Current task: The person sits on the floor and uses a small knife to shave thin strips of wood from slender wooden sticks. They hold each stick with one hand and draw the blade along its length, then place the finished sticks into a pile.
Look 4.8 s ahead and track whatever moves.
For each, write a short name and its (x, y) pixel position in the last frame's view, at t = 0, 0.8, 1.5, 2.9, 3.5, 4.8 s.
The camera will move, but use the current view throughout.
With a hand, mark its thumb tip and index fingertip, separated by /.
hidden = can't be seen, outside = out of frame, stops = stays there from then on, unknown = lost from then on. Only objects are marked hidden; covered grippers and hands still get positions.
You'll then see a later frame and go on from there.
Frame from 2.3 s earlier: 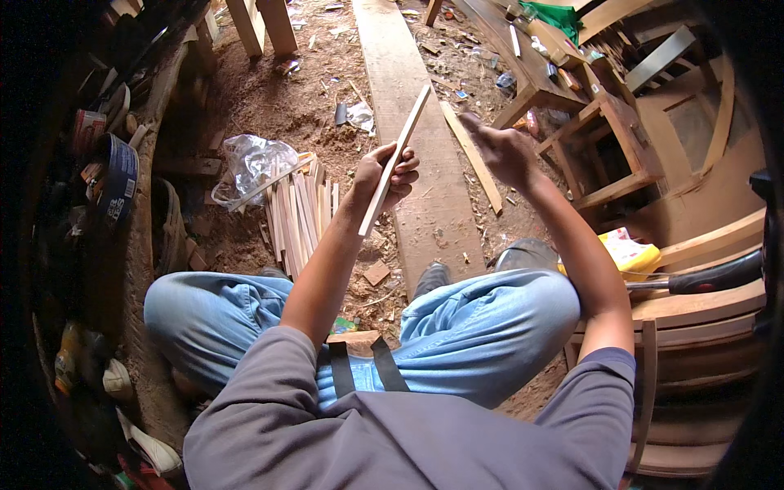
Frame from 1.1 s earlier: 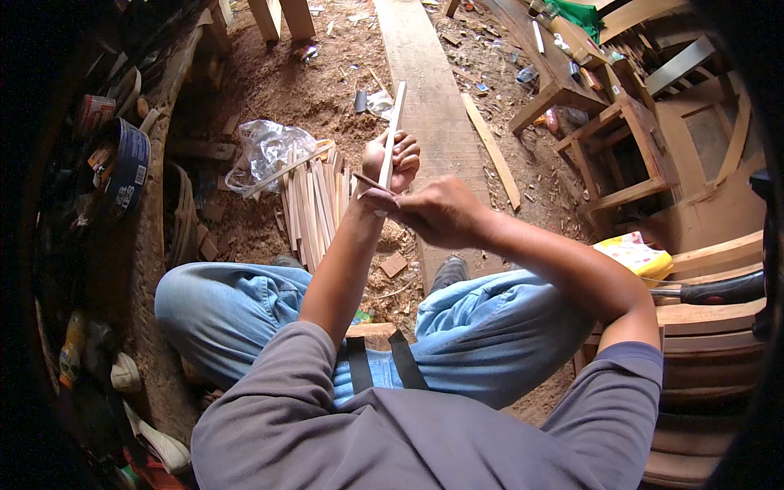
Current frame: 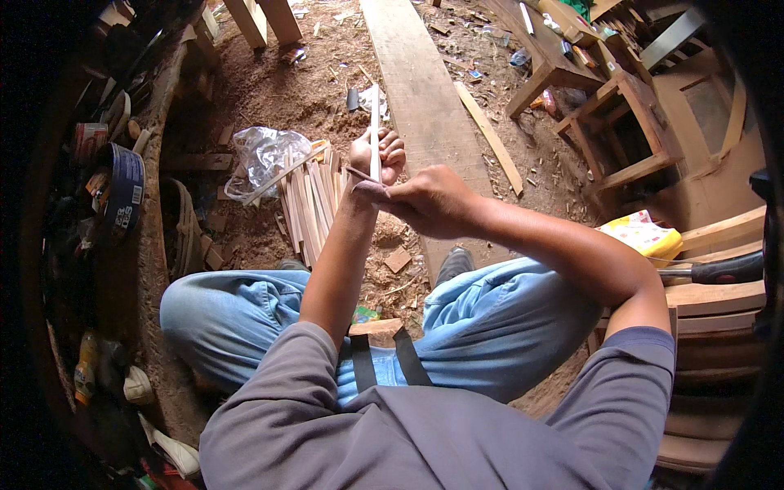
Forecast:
slender pale wooden stick: (375, 142) (369, 140) (370, 141) (396, 139) (425, 145) (383, 156)
small flat reddish-brown knife-like tool: (370, 186) (370, 159) (367, 188) (381, 164) (471, 79) (508, 136)
left hand: (374, 123)/(376, 134) (368, 120)/(371, 130) (372, 121)/(373, 133) (399, 118)/(402, 131) (425, 129)/(422, 152) (393, 137)/(391, 151)
right hand: (392, 202)/(364, 200) (382, 185)/(379, 180) (383, 199)/(384, 196) (399, 184)/(366, 172) (471, 93)/(455, 74) (509, 143)/(503, 134)

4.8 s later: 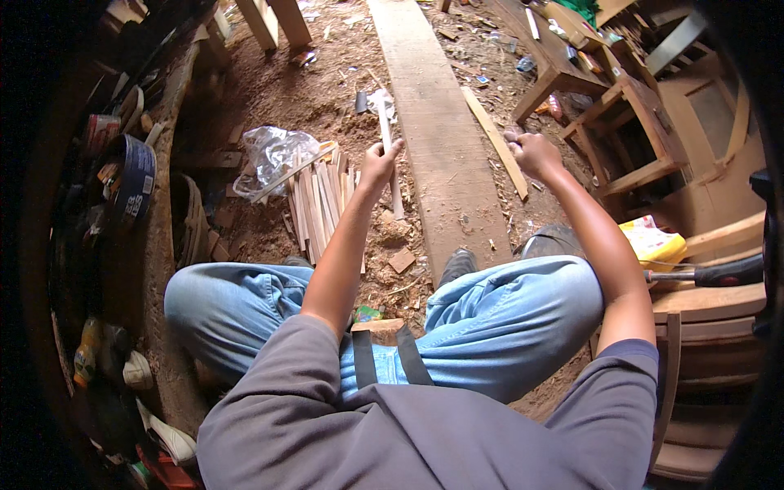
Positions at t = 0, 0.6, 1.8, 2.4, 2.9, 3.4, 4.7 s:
slender pale wooden stick: (390, 157) (352, 201) (350, 214) hidden hidden hidden hidden
slender pale wooden stick: hidden hidden hidden hidden hidden (344, 215) (420, 208)
left hand: (399, 138)/(398, 152) (353, 196)/(355, 205) (359, 221)/(344, 221) (353, 218)/(347, 220) (345, 224)/(333, 224) (343, 227)/(334, 225) (404, 234)/(391, 219)

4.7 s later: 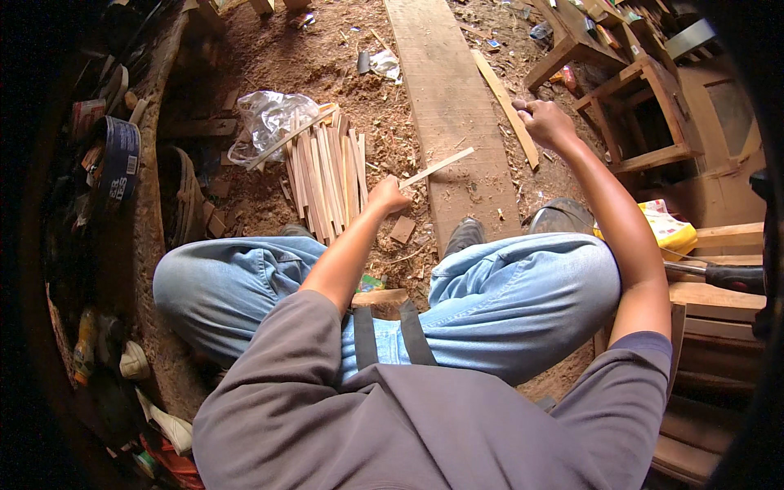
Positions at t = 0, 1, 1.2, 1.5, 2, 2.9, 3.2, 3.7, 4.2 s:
slender pale wooden stick: (425, 173) (420, 175) (432, 130) (439, 107) (413, 138) (423, 169) (419, 167) (420, 158) (423, 169)
left hand: (408, 200)/(395, 184) (387, 200)/(385, 194) (403, 156)/(398, 153) (404, 152)/(400, 150) (399, 165)/(390, 169) (402, 198)/(392, 199) (396, 201)/(386, 201) (395, 193)/(390, 185) (386, 200)/(384, 196)

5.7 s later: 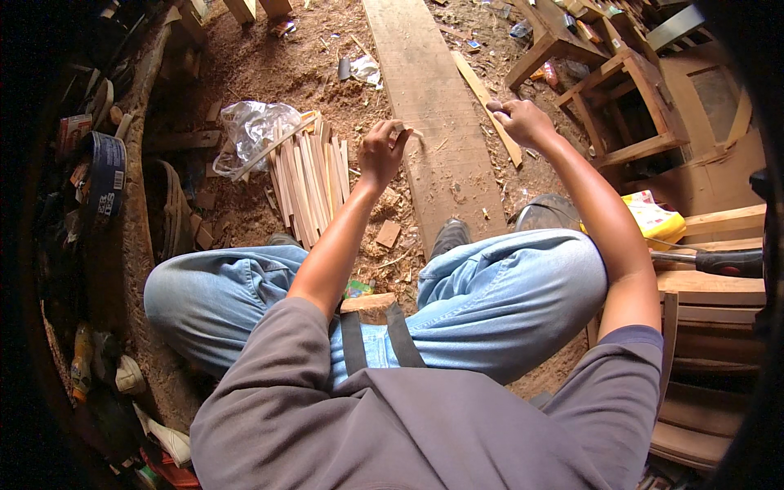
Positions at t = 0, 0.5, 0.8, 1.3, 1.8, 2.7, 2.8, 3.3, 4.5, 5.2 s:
slender pale wooden stick: (405, 130) (398, 88) (419, 144) (426, 169) (458, 136) (436, 145) (435, 140) (427, 145) (429, 132) (416, 139)
small flat reddish-brown knife-like tool: (496, 108) (481, 77) (461, 35) (469, 35) (545, 24) (460, 68) (464, 58) (474, 58) (486, 53) (471, 58)
left hand: (409, 131)/(402, 126) (398, 78)/(409, 86) (401, 69)/(420, 68) (468, 92)/(474, 100) (474, 113)/(483, 143) (451, 95)/(457, 130) (448, 95)/(451, 128) (450, 97)/(456, 133) (454, 119)/(462, 138) (432, 94)/(440, 110)
right hand: (497, 115)/(489, 106) (479, 83)/(472, 75) (467, 52)/(465, 48) (462, 61)/(457, 18) (530, 37)/(532, 31) (486, 78)/(464, 69) (488, 73)/(460, 59) (501, 81)/(473, 63) (505, 77)/(488, 69) (493, 79)/(464, 58)

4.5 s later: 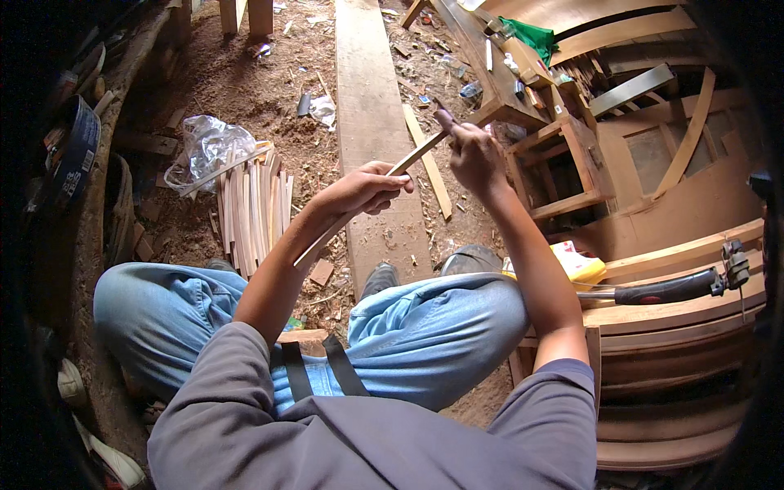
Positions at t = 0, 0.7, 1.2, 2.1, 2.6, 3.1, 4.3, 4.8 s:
slender pale wooden stick: (382, 183) (368, 186) (366, 188) (362, 180) (351, 175) (343, 173) stops
small flat reddish-brown knife-like tool: (443, 118) (430, 120) (414, 128) (381, 147) (356, 178) (319, 215) (323, 204) (318, 210)
left hand: (406, 174)/(410, 191) (389, 148)/(393, 164) (388, 156)/(393, 165) (383, 150)/(388, 163) (366, 138)/(375, 149) (359, 131)/(362, 147) stops
right hand: (454, 141)/(441, 132) (444, 142)/(423, 120) (428, 156)/(401, 135) (410, 162)/(388, 155) (383, 198)/(364, 195) (362, 226)/(333, 228) (352, 215)/(330, 212) (353, 227)/(331, 227)

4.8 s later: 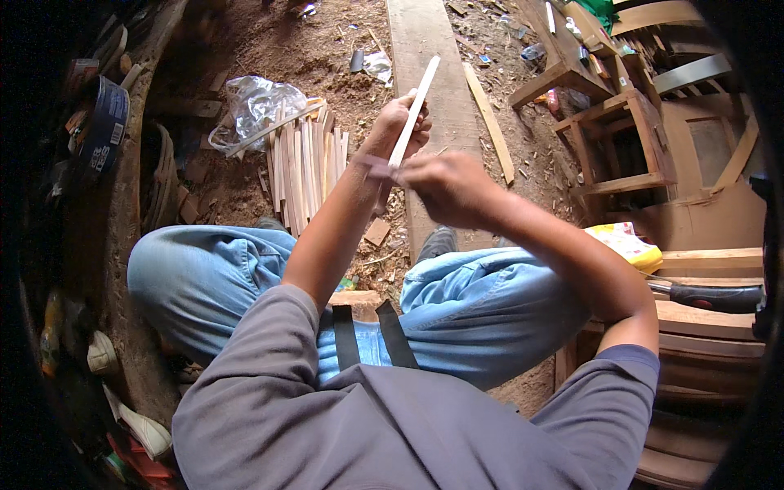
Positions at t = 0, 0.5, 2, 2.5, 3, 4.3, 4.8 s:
slender pale wooden stick: (405, 135) (406, 130) (424, 160) (418, 158) stops
small flat reddish-brown knife-like tool: (377, 168) (387, 162) (403, 173) (405, 129) (408, 134) (435, 140) (447, 154)
left hand: (415, 88)/(421, 105) (417, 87)/(423, 101) (437, 132)/(445, 146) (383, 82)/(382, 88) (367, 89)/(384, 93) (418, 76)/(409, 81) (430, 76)/(430, 79)
right hand: (417, 187)/(392, 187) (423, 174)/(405, 173) (423, 204)/(404, 183) (399, 140)/(401, 133) (406, 152)/(401, 123) (430, 156)/(429, 156) (437, 158)/(438, 159)

